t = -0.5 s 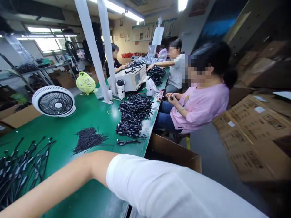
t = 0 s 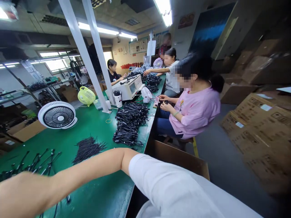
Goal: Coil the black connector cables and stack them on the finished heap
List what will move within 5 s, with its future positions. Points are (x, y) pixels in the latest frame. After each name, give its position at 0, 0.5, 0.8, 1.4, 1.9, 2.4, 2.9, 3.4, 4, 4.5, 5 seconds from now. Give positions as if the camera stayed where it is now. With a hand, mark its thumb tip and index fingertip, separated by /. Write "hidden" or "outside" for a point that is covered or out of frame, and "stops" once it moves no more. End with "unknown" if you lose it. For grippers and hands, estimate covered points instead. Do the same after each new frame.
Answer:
black connector cable: hidden (32, 191) outside outside outside outside outside outside outside outside (85, 215)

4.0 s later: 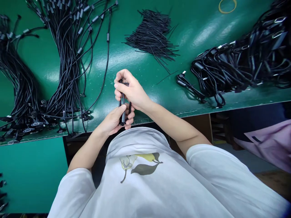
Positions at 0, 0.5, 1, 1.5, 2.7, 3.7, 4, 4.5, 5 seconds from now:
black connector cable: (124, 104) (130, 114) (130, 103) (137, 109) (124, 103) (130, 114) (133, 106) (127, 96) (120, 98)
left hand: (129, 104)/(133, 111) (130, 112)/(134, 115) (131, 110)/(131, 115) (136, 108)/(137, 118) (128, 105)/(130, 104) (134, 113)/(125, 116) (131, 108)/(131, 106) (127, 103)/(128, 103) unknown
right hand: (114, 84)/(119, 78) (114, 69)/(117, 87) (125, 76)/(122, 90) (144, 73)/(140, 89) unknown

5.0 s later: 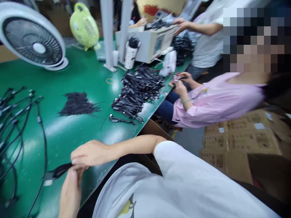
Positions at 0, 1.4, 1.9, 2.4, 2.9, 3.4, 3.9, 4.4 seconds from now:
black connector cable: (46, 151) (46, 152) (57, 187) outside (49, 186) (38, 205) (48, 187) (52, 186)

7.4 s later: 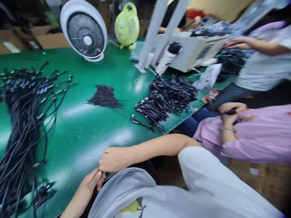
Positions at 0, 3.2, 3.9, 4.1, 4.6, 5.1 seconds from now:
black connector cable: hidden (89, 168) (85, 159) (83, 159) (90, 155) (93, 159)
right hand: (99, 175)/(102, 169) (90, 167)/(95, 167) (96, 157)/(98, 156) (99, 153)/(99, 154) (97, 150)/(94, 150) (94, 152)/(94, 155)

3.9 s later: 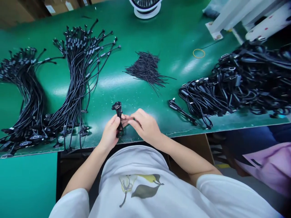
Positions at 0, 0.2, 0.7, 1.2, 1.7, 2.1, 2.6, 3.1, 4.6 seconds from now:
black connector cable: (119, 119) (119, 118) (124, 117) (126, 121) (123, 120) (120, 119) (124, 119) (186, 100) hidden
left hand: (122, 116)/(125, 118) (121, 114)/(122, 120) (126, 115)/(128, 121) (127, 116)/(129, 128) (126, 123)/(127, 123) (121, 124)/(119, 114) (116, 118)/(116, 112) (89, 136)/(82, 126) (48, 152)/(64, 144)
right hand: (129, 120)/(129, 121) (132, 118)/(132, 120) (131, 116)/(128, 115) (128, 116)/(127, 119) (127, 120)/(125, 120) (125, 120)/(125, 119) (125, 123)/(127, 118) (190, 106)/(191, 99) unknown

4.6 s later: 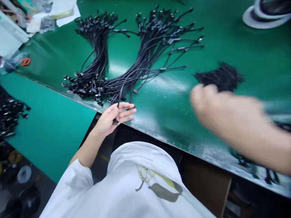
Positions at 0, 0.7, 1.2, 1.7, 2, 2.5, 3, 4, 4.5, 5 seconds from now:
black connector cable: (121, 94) (159, 96) (179, 118) (181, 125) (177, 128) (178, 126) (191, 126) (180, 110) (182, 116) (179, 118)
left hand: (119, 106)/(126, 107) (130, 92)/(136, 92) (174, 121)/(171, 127) (174, 124)/(163, 133) (177, 126)/(175, 134) (177, 125)/(176, 134) (185, 125)/(178, 132) (185, 113)/(180, 112) (172, 122)/(165, 126) (176, 124)/(175, 126)

